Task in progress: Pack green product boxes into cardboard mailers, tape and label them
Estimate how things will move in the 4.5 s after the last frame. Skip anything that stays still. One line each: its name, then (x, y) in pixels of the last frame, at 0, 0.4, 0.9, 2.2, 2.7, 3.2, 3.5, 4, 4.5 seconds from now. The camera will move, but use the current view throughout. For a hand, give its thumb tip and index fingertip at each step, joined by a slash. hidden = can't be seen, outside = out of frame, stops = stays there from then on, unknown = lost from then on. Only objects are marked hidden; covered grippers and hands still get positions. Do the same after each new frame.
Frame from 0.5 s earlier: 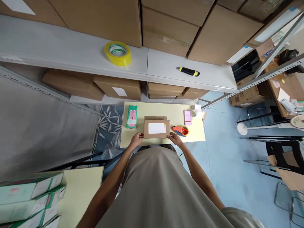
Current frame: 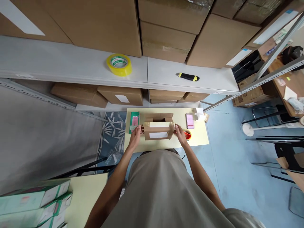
small cardboard mailer box: (158, 127) (157, 133) (159, 128) (159, 133) (155, 152) outside outside outside outside
orange and blue tape dispenser: (186, 134) (186, 134) (182, 129) (163, 72) stops
left hand: (140, 126)/(143, 126) (150, 138)/(146, 138) (169, 131)/(170, 130) (152, 141)/(148, 135) (157, 160)/(143, 152) outside outside outside outside
right hand: (176, 126)/(173, 125) (174, 129)/(171, 132) (182, 135)/(181, 133) (168, 131)/(169, 125) (162, 150)/(157, 138) (95, 207)/(87, 199) (75, 215)/(79, 204) (68, 220)/(73, 205) outside

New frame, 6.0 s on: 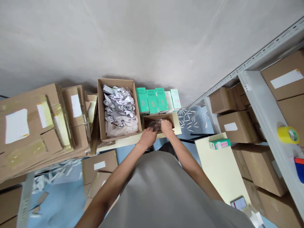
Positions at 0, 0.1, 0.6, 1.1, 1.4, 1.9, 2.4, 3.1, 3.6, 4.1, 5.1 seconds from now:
small cardboard mailer box: (159, 124) (159, 124) (161, 128) (206, 155) (222, 167) (224, 168) (233, 172) (231, 171) (231, 171) (231, 171) (162, 127)
green product box with pink picture: (220, 144) (220, 144) (220, 144) (220, 144) (220, 144) (220, 144) (231, 142) (238, 173) (226, 169) (226, 170) (160, 130)
clear plastic air cushion: (156, 125) (155, 126) (163, 129) (211, 157) (230, 171) (236, 172) (236, 172) hidden hidden hidden hidden
left hand: (155, 134)/(156, 134) (156, 136)/(156, 135) (153, 138)/(157, 136) (198, 152)/(201, 157) (217, 165)/(219, 170) (230, 156)/(231, 152) (229, 148)/(224, 143) (230, 165)/(238, 165) (221, 162)/(229, 162) (223, 156)/(221, 155) (148, 131)/(148, 131)
right hand: (161, 125)/(161, 125) (162, 125)/(161, 124) (177, 132)/(177, 133) (220, 175)/(217, 176) (238, 188)/(232, 190) (239, 189)/(235, 189) (252, 193)/(247, 191) (243, 187)/(251, 181) (230, 182)/(234, 175) (241, 187)/(237, 187) (178, 126)/(177, 129)

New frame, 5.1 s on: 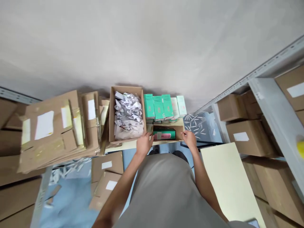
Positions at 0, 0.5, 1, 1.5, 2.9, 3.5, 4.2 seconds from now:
small cardboard mailer box: (166, 132) (164, 131) (163, 131) (162, 129) (162, 132) (169, 135) (225, 170)
green product box with pink picture: (164, 135) (162, 133) (162, 133) (162, 133) hidden (167, 135) (218, 166)
clear plastic air cushion: hidden hidden (125, 104) (152, 112) (166, 133) (167, 134) (219, 165)
left hand: (153, 136)/(152, 136) (136, 99)/(133, 94) (124, 99)/(124, 99) (138, 109)/(134, 111) (158, 135)/(162, 130) (154, 132)/(156, 129) (210, 153)/(207, 153)
right hand: (182, 132)/(182, 135) (179, 130)/(179, 131) (180, 131)/(179, 132) (167, 128)/(173, 116) (173, 129)/(173, 128) (184, 140)/(183, 142) (231, 185)/(229, 185)

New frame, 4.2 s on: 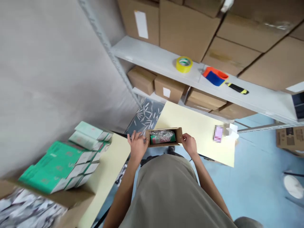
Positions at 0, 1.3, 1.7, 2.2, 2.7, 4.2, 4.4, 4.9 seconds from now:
small cardboard mailer box: (164, 137) (187, 128) (187, 129) (187, 127) stops
orange and blue tape dispenser: (215, 76) (215, 76) (215, 76) (215, 76) (212, 75) (194, 131) (193, 131) (201, 126)
green product box with pink picture: (163, 137) (189, 127) hidden hidden hidden hidden hidden hidden
clear plastic air cushion: (163, 136) (189, 126) hidden hidden hidden hidden hidden hidden
left hand: (146, 139)/(147, 140) (181, 131)/(180, 126) (179, 124)/(180, 125) (183, 114)/(185, 117) (216, 82)/(218, 83) (194, 120)/(190, 123) (191, 122)/(188, 125) (178, 117)/(175, 119)
right hand: (181, 137)/(181, 138) (201, 124)/(198, 124) (199, 131)/(198, 129) (203, 120)/(200, 119) (212, 80)/(214, 75) (197, 135)/(198, 135) (196, 133)/(198, 135) (202, 126)/(202, 129)

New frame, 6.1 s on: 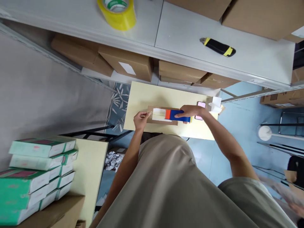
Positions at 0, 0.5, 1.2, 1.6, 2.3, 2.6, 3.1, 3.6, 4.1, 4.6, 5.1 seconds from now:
small cardboard mailer box: (162, 115) (162, 115) (162, 115) (162, 115) (163, 116) (163, 114) (164, 114) (165, 111) stops
orange and blue tape dispenser: (178, 115) (198, 120) (192, 109) (177, 31) stops
left hand: (150, 112)/(147, 113) (151, 111)/(148, 113) (152, 111)/(150, 112) (183, 49)/(184, 29) (154, 118)/(148, 113) (155, 113)/(151, 115) (150, 112)/(150, 111) (152, 121)/(152, 116) (152, 116)/(154, 115) (160, 117)/(161, 117) (194, 112)/(194, 112)
right hand: (174, 119)/(182, 121) (190, 123)/(199, 124) (191, 112)/(196, 111) (178, 43)/(181, 37) (171, 120)/(179, 113) (176, 115)/(176, 110) (178, 114)/(175, 120) (175, 121)/(177, 117) (179, 119)/(175, 118) (192, 127)/(190, 125) (213, 108)/(219, 103)

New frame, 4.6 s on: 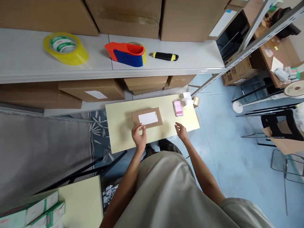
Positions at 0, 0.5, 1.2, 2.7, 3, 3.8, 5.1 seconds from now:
white shipping label: (187, 98) (189, 97) (193, 87) hidden (190, 84) (172, 110) (135, 119)
left hand: (143, 126)/(144, 126) (171, 111)/(171, 111) (188, 103)/(187, 100) (188, 102)/(182, 98) (188, 102)/(183, 99) (172, 111)/(171, 114) (143, 136)/(139, 122)
right hand: (175, 124)/(174, 123) (187, 102)/(190, 96) (191, 92)/(191, 90) unknown

